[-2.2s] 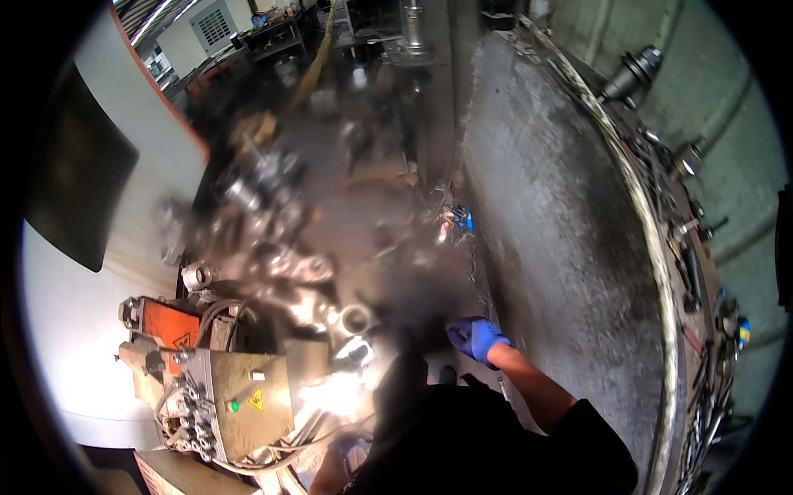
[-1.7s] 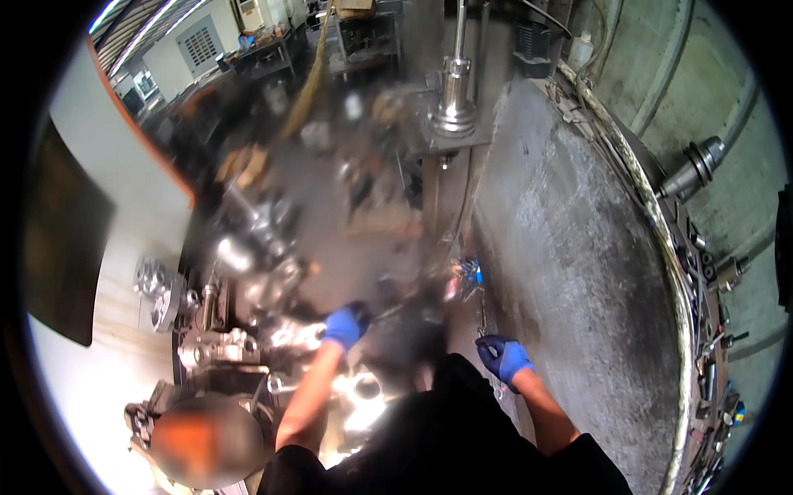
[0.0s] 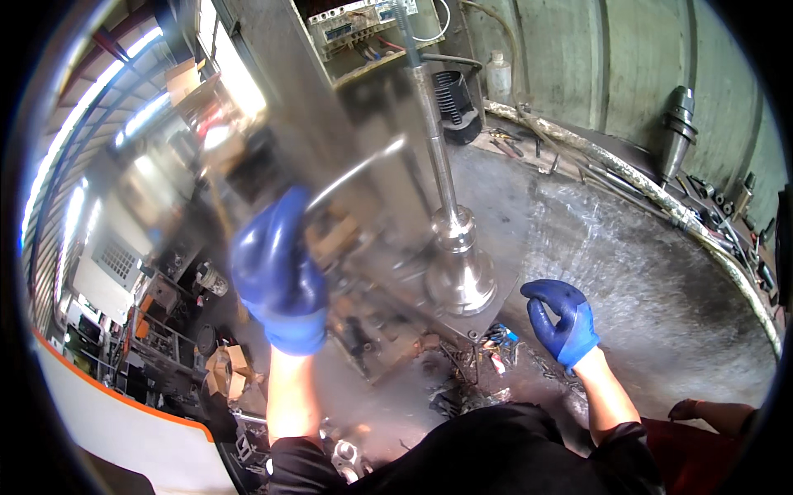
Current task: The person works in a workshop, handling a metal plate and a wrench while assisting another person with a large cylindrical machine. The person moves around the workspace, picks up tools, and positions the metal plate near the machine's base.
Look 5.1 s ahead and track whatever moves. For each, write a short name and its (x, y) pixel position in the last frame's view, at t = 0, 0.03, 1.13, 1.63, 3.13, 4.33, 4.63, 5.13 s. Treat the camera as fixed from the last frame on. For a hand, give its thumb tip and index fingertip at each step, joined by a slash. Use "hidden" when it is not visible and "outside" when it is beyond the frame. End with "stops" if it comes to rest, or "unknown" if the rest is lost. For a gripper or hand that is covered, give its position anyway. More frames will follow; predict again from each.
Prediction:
silver open-ended wrench: (337, 184) (339, 183) (352, 182) (490, 271) (402, 164) (388, 211) (388, 206) (442, 253)
left hand: (288, 248)/(295, 192) (288, 248)/(297, 189) (281, 271)/(316, 198) (444, 283)/(467, 251) (389, 169)/(398, 154) (398, 223)/(419, 161) (355, 220)/(391, 193) (454, 289)/(473, 264)
right hand: (535, 304)/(530, 290) (535, 305)/(530, 291) (513, 301)/(510, 296) (526, 282)/(517, 232) (438, 336)/(425, 312) (459, 344)/(444, 320) (470, 345)/(454, 321) (481, 314)/(487, 264)

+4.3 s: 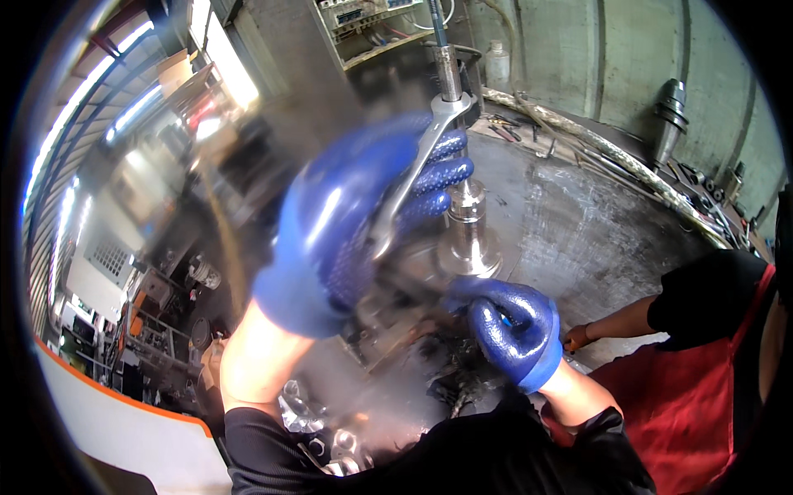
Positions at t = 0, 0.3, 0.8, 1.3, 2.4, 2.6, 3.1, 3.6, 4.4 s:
silver open-ended wrench: (414, 174) (413, 171) (461, 217) (472, 266) (458, 191) (477, 266) (448, 207) (481, 177) (532, 147)
left hand: (424, 186)/(444, 130) (384, 181)/(412, 160) (476, 247)/(491, 227) (458, 215)/(484, 182) (471, 136)/(480, 105) (421, 145)/(421, 101) (421, 210)/(444, 191) (437, 77)/(463, 64) (477, 21)/(532, 22)
right hand: (473, 310)/(458, 287) (483, 310)/(468, 288) (496, 278)/(500, 230) (464, 281)/(452, 250) (447, 223)/(444, 198) (458, 227)/(473, 214) (467, 239)/(476, 198) (481, 245)/(472, 177) (541, 183)/(549, 150)

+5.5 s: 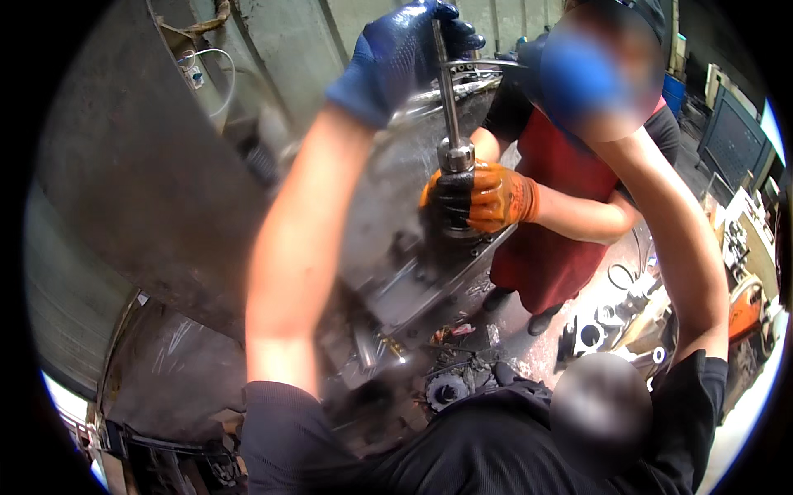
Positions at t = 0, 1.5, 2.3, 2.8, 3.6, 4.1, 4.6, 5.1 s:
silver open-ended wrench: (506, 64) hidden hidden (470, 73) (478, 67) (483, 63) (476, 76) (474, 77)
left hand: outside/(454, 17) outside outside/(451, 11) (475, 33)/(458, 38) (532, 402)/(532, 373) (508, 411)/(505, 396) (493, 422)/(496, 409) (477, 439)/(477, 427)
right hand: (528, 65)/(534, 59) (517, 51)/(522, 50) (507, 56)/(531, 59) (522, 52)/(536, 41) (522, 30)/(497, 29) (501, 73)/(488, 48) (497, 89)/(493, 83) (495, 89)/(493, 82)

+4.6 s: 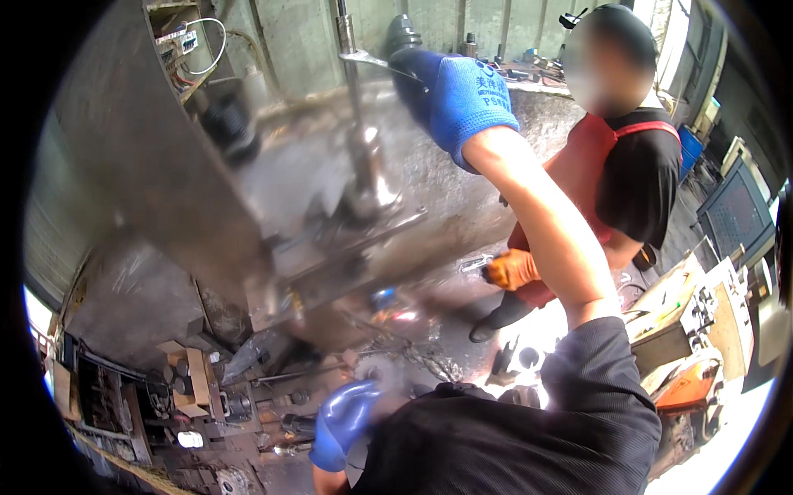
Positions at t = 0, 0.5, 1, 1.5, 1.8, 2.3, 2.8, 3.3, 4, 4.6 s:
silver open-ended wrench: (387, 67) (387, 68) (409, 87) (393, 268) (360, 375) (343, 381) (363, 443) (313, 494) outside outside
left hand: (368, 403)/(373, 390) (351, 415)/(354, 403) (356, 410)/(358, 395) (360, 405)/(363, 393) (345, 395)/(343, 380) (316, 394)/(307, 377) (351, 462)/(352, 462) outside outside outside
right hand: (402, 80)/(407, 75) (404, 80)/(409, 74) (419, 101)/(417, 77) (410, 280)/(394, 256) (379, 379)/(358, 365) (369, 389)/(352, 378) (380, 431)/(372, 431) (319, 480)/(313, 477) outside outside

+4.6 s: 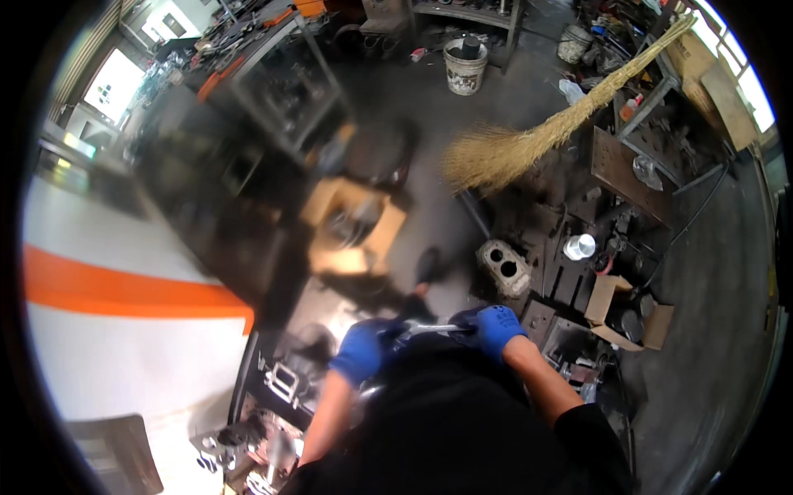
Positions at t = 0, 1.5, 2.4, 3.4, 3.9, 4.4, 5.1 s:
silver open-ended wrench: (432, 328) (522, 31) (484, 63) (549, 254) (576, 325) (509, 266) (463, 229)
left hand: (403, 335)/(400, 324) (513, 25)/(514, 29) (492, 53)/(493, 61) (564, 225)/(567, 243) (600, 284)/(603, 303) (542, 364)/(550, 374) (460, 209)/(467, 212)
right hand: (454, 333)/(453, 320) (524, 33)/(525, 38) (470, 66)/(473, 71) (397, 182)/(395, 201) (432, 258)/(434, 277) (448, 317)/(458, 335) (460, 249)/(469, 240)

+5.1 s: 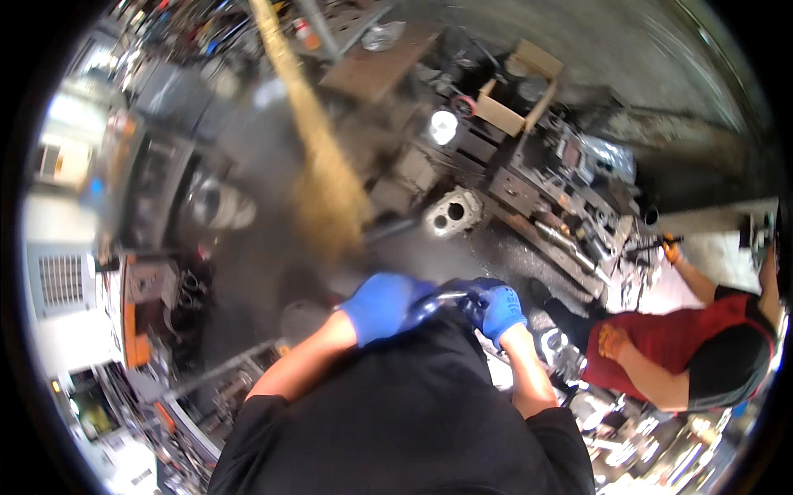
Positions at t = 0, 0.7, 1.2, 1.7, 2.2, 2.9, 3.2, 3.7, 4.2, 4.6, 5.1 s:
silver open-ended wrench: (446, 297) (256, 259) (211, 228) (169, 145) (165, 98) hidden hidden hidden (141, 73) (138, 71) (137, 67)
left hand: (431, 305)/(431, 293) (235, 266)/(239, 262) (205, 237)/(209, 238) (160, 149)/(165, 148) (156, 99)/(161, 98) (149, 80)/(151, 81) (144, 58)/(145, 58) (146, 70)/(147, 72) (139, 75)/(139, 78) (137, 73)/(138, 74) (135, 67)/(137, 69)
right hand: (463, 299)/(454, 287) (273, 257)/(271, 251) (213, 219)/(217, 221) (177, 139)/(176, 141) (175, 94)/(173, 93) (157, 74)/(156, 75) (158, 69)/(160, 69) (153, 67)/(152, 68) (142, 69)/(142, 71) (139, 67)/(140, 68) (137, 65)/(139, 66)

